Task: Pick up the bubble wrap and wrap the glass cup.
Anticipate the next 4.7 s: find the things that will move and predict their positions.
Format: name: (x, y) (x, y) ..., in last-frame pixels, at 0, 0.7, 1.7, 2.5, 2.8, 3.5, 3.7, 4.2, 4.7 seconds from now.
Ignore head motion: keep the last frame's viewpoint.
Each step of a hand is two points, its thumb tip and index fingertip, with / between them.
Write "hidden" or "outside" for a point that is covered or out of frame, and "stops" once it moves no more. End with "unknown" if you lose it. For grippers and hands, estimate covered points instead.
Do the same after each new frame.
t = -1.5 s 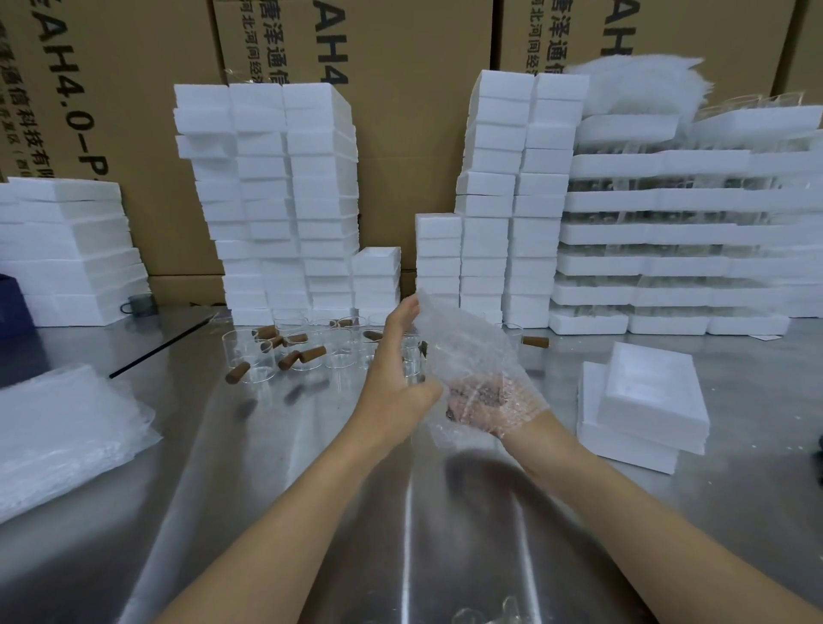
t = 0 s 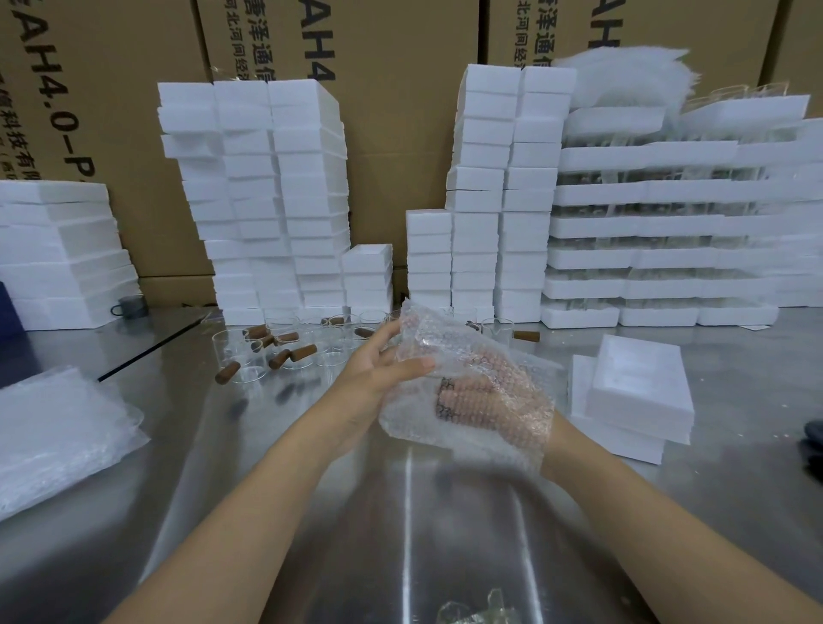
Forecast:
clear bubble wrap bag: (463, 386) (475, 395) (444, 365) (453, 384) (461, 376) (442, 382) stops
glass cup with wooden handle: (444, 371) (440, 377) (416, 367) (437, 388) (441, 386) (432, 381) (428, 381) (431, 383) (439, 380)
left hand: (442, 366)/(423, 321) (457, 364)/(431, 320) (423, 341)/(419, 337) (454, 369)/(453, 364) (451, 362)/(453, 354) (430, 348)/(441, 340) (441, 367)/(439, 344) (452, 392)/(444, 350) (463, 385)/(445, 339)

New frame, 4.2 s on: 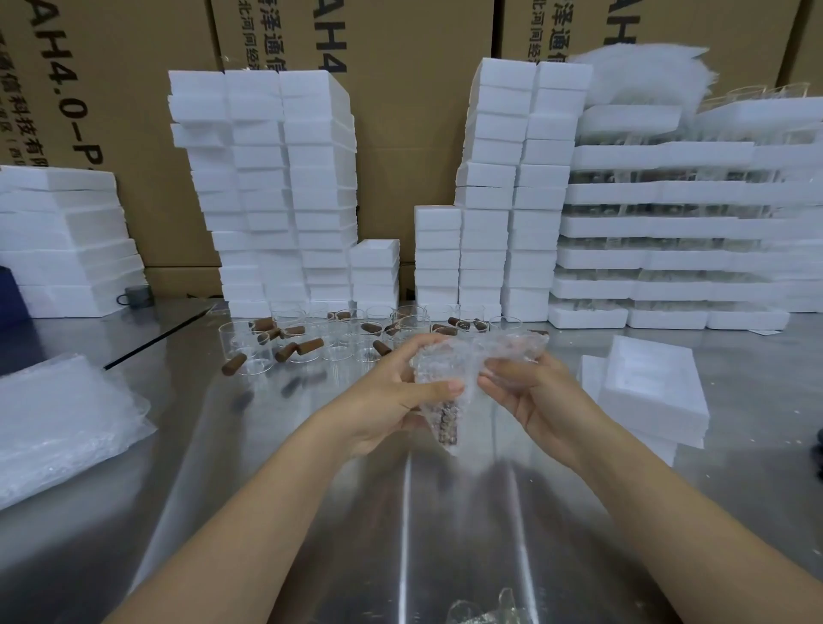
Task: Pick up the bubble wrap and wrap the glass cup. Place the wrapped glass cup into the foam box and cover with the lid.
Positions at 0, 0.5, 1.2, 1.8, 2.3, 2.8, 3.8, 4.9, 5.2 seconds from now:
clear bubble wrap bag: (460, 376) (456, 375) (459, 382) (446, 364) (416, 356) (405, 350) (406, 347) (397, 335) (430, 372)
glass cup with wooden handle: (442, 380) (450, 377) (459, 382) (446, 364) (416, 356) (405, 350) (405, 347) (395, 335) (428, 372)
white foam box base: (655, 389) (655, 389) (655, 389) (655, 389) (655, 389) (663, 374) (623, 349) (448, 408) (444, 420)
left hand: (464, 389)/(455, 347) (475, 382)/(457, 336) (481, 403)/(479, 345) (471, 374)/(456, 323) (455, 375)/(402, 294) (442, 354)/(392, 299) (438, 347)/(399, 309) (423, 326)/(394, 307) (455, 385)/(433, 341)
right hand: (486, 366)/(483, 349) (474, 362)/(464, 378) (486, 399)/(445, 370) (491, 364)/(468, 360) (523, 359)/(537, 318) (548, 351)/(585, 316) (541, 354)/(554, 331) (457, 411)/(458, 434) (454, 408)/(457, 437)

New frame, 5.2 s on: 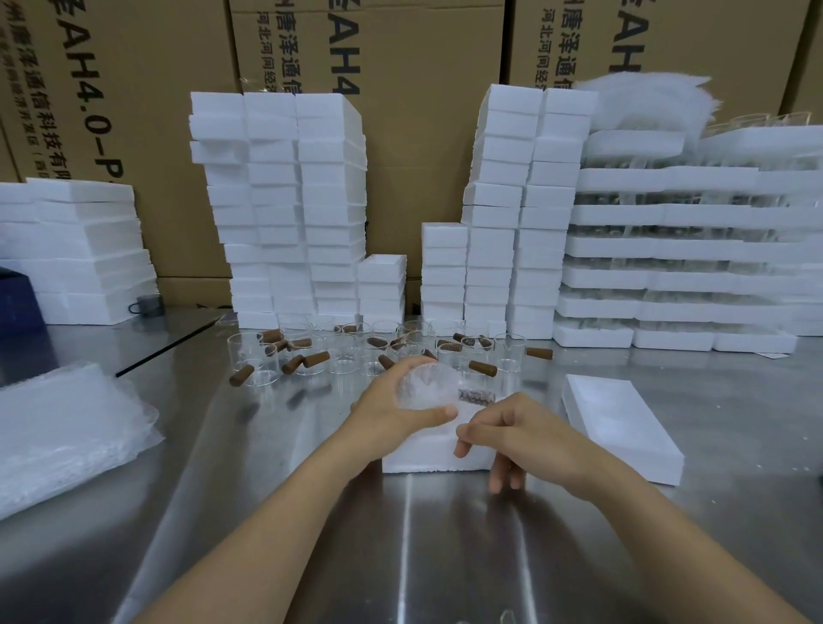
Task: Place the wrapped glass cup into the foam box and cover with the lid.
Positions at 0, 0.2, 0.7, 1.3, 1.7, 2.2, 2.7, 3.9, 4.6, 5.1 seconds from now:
clear bubble wrap bag: (435, 389) (432, 389) (431, 402) (444, 404) (446, 405) (445, 405) (451, 402) (459, 384) (469, 393) (464, 395)
glass cup with wooden handle: (432, 389) (430, 389) (430, 403) (444, 406) (446, 408) (445, 407) (451, 405) (459, 386) (469, 394) (464, 396)
white foam box base: (447, 437) (449, 440) (449, 434) (459, 433) (462, 434) (462, 434) (468, 432) (480, 436) stops
left hand: (459, 402)/(437, 357) (457, 406)/(434, 365) (438, 391)/(421, 365) (411, 406)/(408, 408) (411, 406)/(410, 416) (414, 410)/(404, 415) (416, 403)/(409, 414) (422, 400)/(444, 394) (454, 459)/(445, 378) (447, 459)/(440, 388)
right hand: (458, 425)/(460, 455) (461, 420)/(464, 452) (458, 418)/(456, 443) (482, 413)/(487, 395) (478, 412)/(481, 416) (477, 412)/(481, 413) (489, 412)/(480, 402) (493, 376)/(493, 399) (494, 373)/(488, 382) (490, 372)/(483, 383)

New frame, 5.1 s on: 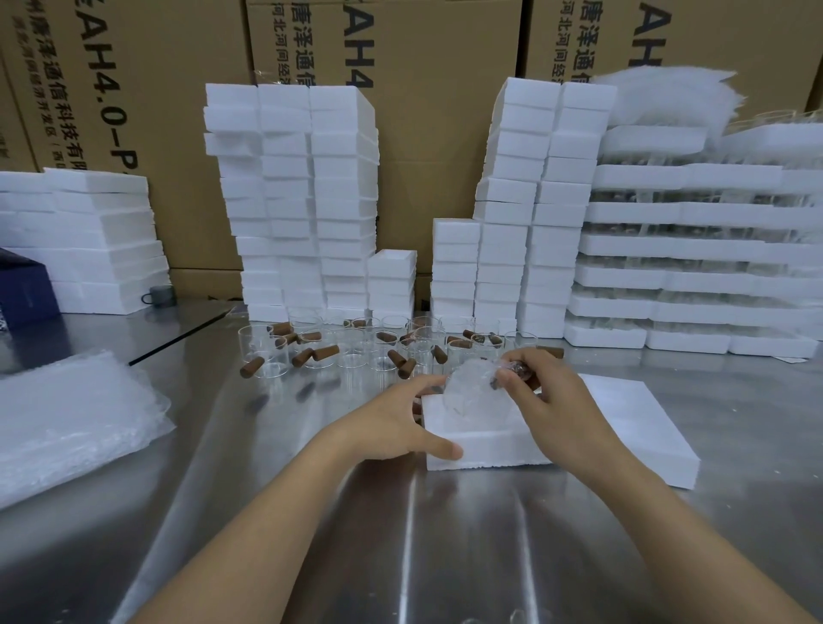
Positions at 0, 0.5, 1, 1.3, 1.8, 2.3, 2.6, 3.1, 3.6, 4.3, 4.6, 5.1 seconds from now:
clear bubble wrap bag: (476, 391) (463, 405) (465, 403) (457, 403) (456, 405) (442, 400) (444, 399) (450, 410) (450, 410) hidden hidden hidden
glass cup with wooden handle: (476, 392) (463, 408) (465, 406) (457, 406) (456, 407) (442, 404) (444, 402) (451, 411) (451, 411) hidden hidden hidden
white foam box base: (490, 434) (493, 441) (483, 439) (483, 439) (483, 439) (465, 429) (465, 430) (465, 430) (465, 430) (472, 440) stops
white foam box lid: (642, 428) (642, 428) (642, 428) (642, 428) (642, 428) (642, 428) (588, 353) (528, 332) (477, 362) (470, 388) stops
left hand: (457, 455)/(450, 384) (453, 459)/(454, 387) (481, 423)/(468, 380) (467, 416)/(462, 377) (462, 419)/(463, 376) (451, 399)/(442, 365) (446, 385)/(434, 353) (475, 382)/(443, 298) (435, 387)/(419, 336) (435, 423)/(416, 355) (424, 432)/(413, 366) (421, 439)/(409, 363)
right hand: (502, 369)/(495, 379) (498, 389)/(497, 411) (499, 406)/(501, 419) (486, 407)/(495, 408) (486, 410)/(487, 415) (563, 395)/(579, 378) (576, 380)/(569, 342) (505, 381)/(496, 340) (537, 341)/(530, 350) (524, 373)/(521, 377) (515, 377)/(518, 385) (513, 375)/(519, 378)

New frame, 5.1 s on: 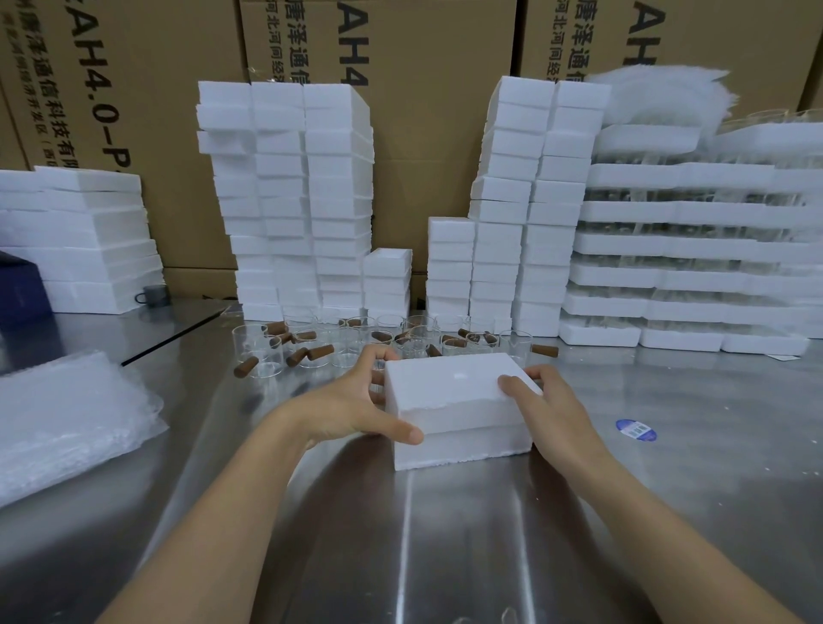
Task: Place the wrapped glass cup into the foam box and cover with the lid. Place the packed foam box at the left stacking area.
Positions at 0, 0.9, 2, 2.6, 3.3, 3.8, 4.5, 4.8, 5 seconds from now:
white foam box base: (463, 441) (457, 441) (453, 446) (448, 449) (447, 442) (446, 393) (387, 350) (445, 385) (444, 387)
white foam box lid: (459, 392) (456, 394) (453, 398) (451, 400) (449, 396) (453, 352) (437, 339) (498, 398) (494, 404)
left hand: (414, 438)/(403, 363) (407, 435)/(401, 365) (410, 440)/(422, 366) (404, 444)/(420, 371) (402, 433)/(416, 373) (403, 361)/(397, 322) (421, 316)/(395, 300) (485, 376)/(459, 329) (507, 372)/(464, 337)
right hand: (507, 374)/(512, 377) (501, 375)/(504, 350) (502, 383)/(505, 369) (485, 446)/(491, 373) (486, 438)/(488, 370) (491, 406)/(496, 342) (529, 335)/(519, 302) (525, 331)/(477, 336) (513, 334)/(484, 338)

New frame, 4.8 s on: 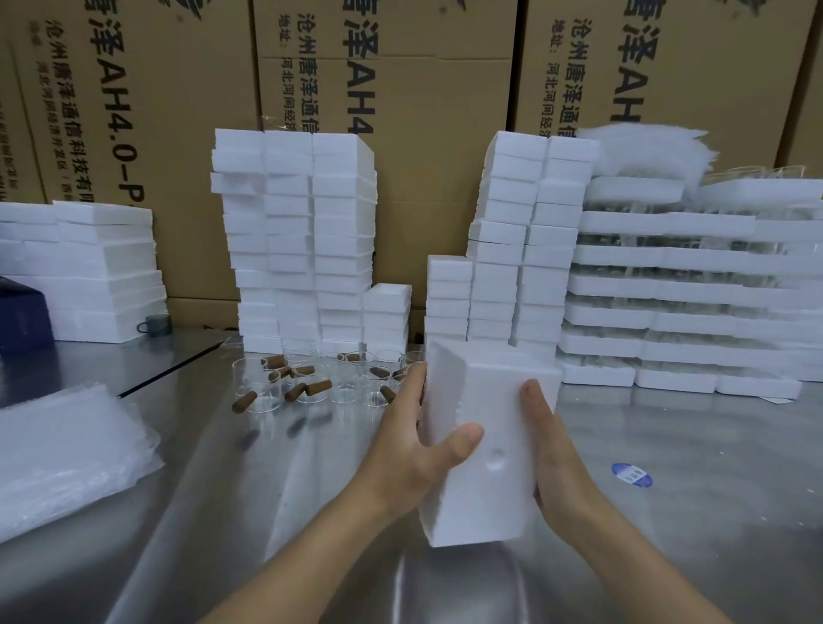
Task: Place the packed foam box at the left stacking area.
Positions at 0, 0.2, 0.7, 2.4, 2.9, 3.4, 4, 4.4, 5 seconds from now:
white foam box base: (440, 431) (439, 433) (435, 435) hidden hidden hidden (448, 253) stops
white foam box lid: (491, 446) (488, 452) (484, 454) hidden hidden hidden (450, 230) stops
left hand: (480, 421)/(455, 372) (500, 419)/(460, 380) (487, 401)/(420, 341) unknown
right hand: (517, 379)/(472, 379) (506, 381)/(479, 383) (497, 382)/(463, 385) unknown

